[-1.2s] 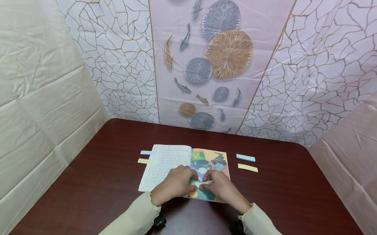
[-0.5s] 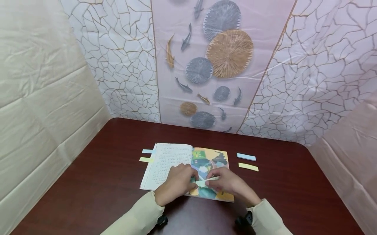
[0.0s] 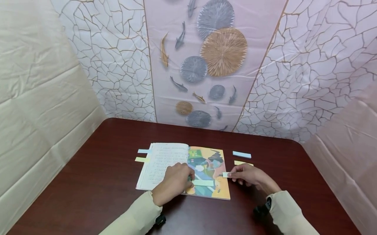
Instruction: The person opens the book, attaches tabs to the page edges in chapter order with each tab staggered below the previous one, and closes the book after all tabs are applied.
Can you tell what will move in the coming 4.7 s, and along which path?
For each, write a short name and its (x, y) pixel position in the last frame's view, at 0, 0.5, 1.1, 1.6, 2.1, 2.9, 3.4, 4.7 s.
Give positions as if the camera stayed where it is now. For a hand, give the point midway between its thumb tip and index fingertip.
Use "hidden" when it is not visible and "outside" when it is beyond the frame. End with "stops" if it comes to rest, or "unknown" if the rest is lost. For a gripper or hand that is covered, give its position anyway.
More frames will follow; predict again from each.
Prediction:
green sticky tab pad: (203, 183) (203, 182) (203, 182) (203, 181) (202, 182) (212, 176) (244, 170) (248, 174)
single green sticky tab: (228, 175) (227, 176) (225, 176) (225, 175) hidden hidden (238, 180) (238, 180)
left hand: (197, 183) (197, 182) (197, 182) (196, 182) (196, 182) (197, 182) (196, 183) (171, 176)

